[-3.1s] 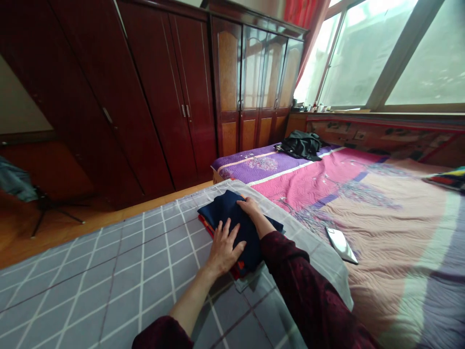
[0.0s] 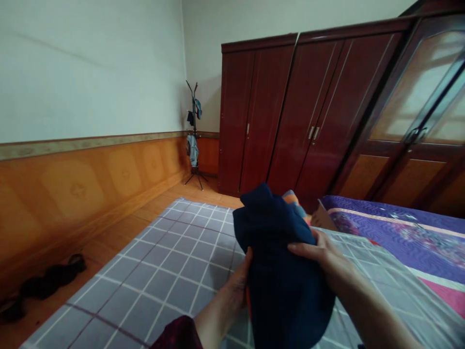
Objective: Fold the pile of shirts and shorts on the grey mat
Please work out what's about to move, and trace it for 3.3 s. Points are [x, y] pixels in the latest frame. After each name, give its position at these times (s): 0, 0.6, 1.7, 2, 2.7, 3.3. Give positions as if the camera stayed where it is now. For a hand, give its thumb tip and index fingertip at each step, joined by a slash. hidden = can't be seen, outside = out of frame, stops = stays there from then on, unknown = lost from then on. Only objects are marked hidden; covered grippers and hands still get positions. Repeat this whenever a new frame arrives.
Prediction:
navy shirt with light stripes: [283, 267] [164, 209] [205, 265] stops
orange and blue striped shirt: [293, 202] [154, 182] [192, 271] stops
red shirt: [224, 253] [135, 167] [213, 223] stops
pale grey-blue garment: hidden [117, 176] [167, 238] [175, 237] [173, 250] [170, 251]
left hand: [255, 246]/[281, 258] [161, 212]/[150, 197] [168, 239]/[169, 244] [172, 223]/[172, 232] [204, 258]/[204, 270] [205, 255]/[203, 259]
right hand: [289, 246]/[284, 236] [192, 218]/[193, 214] [214, 251]/[211, 246] [215, 251]/[211, 246] [209, 255]/[204, 262] [209, 255]/[204, 269]

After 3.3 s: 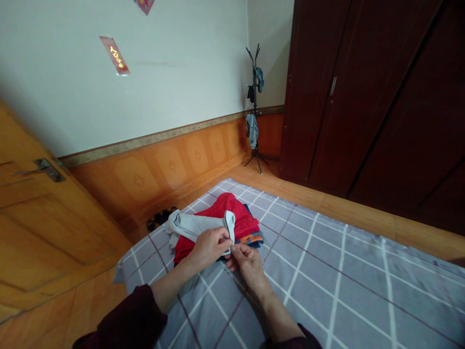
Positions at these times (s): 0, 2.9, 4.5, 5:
red shirt: [236, 215] [236, 215] [248, 218] [230, 235]
pale grey-blue garment: [200, 226] hidden [200, 269] [184, 260]
right hand: [231, 244]/[227, 255] [256, 247]/[246, 238] stops

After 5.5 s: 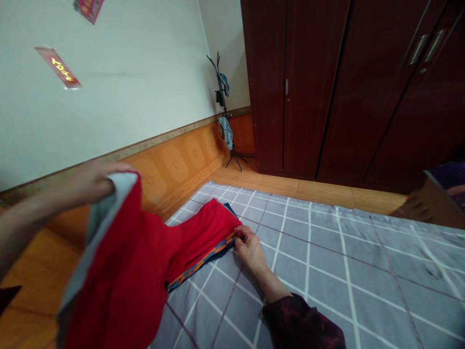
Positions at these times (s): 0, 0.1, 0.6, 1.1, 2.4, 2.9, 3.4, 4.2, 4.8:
orange and blue striped shirt: [203, 262] [203, 262] [203, 262] [203, 262] [203, 262] [203, 262] [203, 262] [203, 262] [207, 207]
red shirt: [184, 259] [176, 268] [196, 276] [197, 276] hidden hidden [197, 267] [202, 264] [198, 272]
pale grey-blue garment: [148, 264] [141, 262] [196, 252] [197, 251] hidden hidden [204, 235] [200, 237] [200, 248]

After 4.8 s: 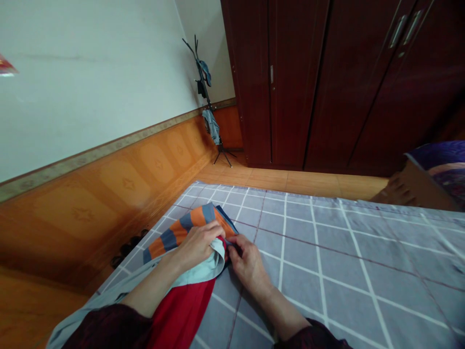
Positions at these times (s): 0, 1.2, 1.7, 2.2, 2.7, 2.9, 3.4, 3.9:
navy shirt with light stripes: [224, 215] [224, 215] [224, 215] [224, 215] [224, 215] [224, 215] [214, 220] [213, 220]
orange and blue striped shirt: [185, 229] [201, 242] [182, 259] [157, 281] [161, 247] [161, 247] [159, 245] [159, 244]
red shirt: [185, 310] [166, 325] outside outside [124, 277] [123, 278] [121, 279] [118, 279]
pale grey-blue garment: [185, 274] [126, 304] [86, 315] [33, 329] [94, 326] [100, 319] [111, 312] [114, 307]
left hand: [215, 239]/[223, 242] [157, 242]/[168, 236] unknown
right hand: [232, 249]/[222, 242] [234, 249]/[228, 231] [237, 250]/[231, 233] [239, 246]/[235, 229] [240, 247]/[234, 231] [242, 247]/[234, 232] [235, 246]/[233, 244] [238, 253]/[227, 247]

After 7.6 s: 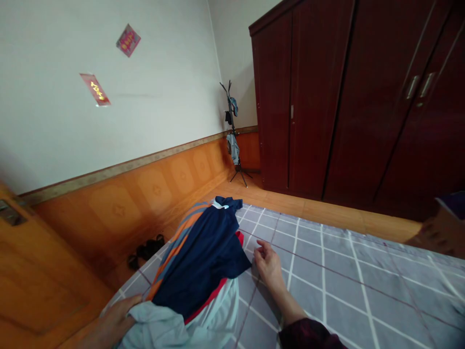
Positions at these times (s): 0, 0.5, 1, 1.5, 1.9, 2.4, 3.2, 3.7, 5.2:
navy shirt with light stripes: hidden hidden [217, 242] [212, 243] [214, 243] [212, 243] [189, 263] [213, 269] hidden
right hand: [258, 249]/[256, 241] [224, 277]/[224, 254] [204, 323]/[201, 278] [220, 267]/[222, 266] stops

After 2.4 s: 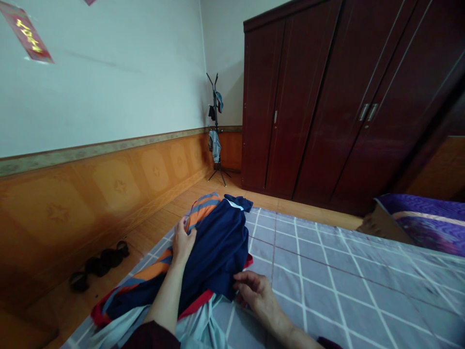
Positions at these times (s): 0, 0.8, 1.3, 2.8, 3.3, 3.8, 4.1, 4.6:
navy shirt with light stripes: [214, 252] [206, 290] [226, 287] hidden hidden [334, 312] [321, 318] [310, 313]
left hand: [193, 227]/[187, 215] [264, 256]/[270, 262] [261, 259]/[263, 260] [268, 285]/[265, 268] [276, 274]/[271, 249] [268, 261]/[264, 246] [271, 270]/[269, 252] [278, 282]/[279, 262]

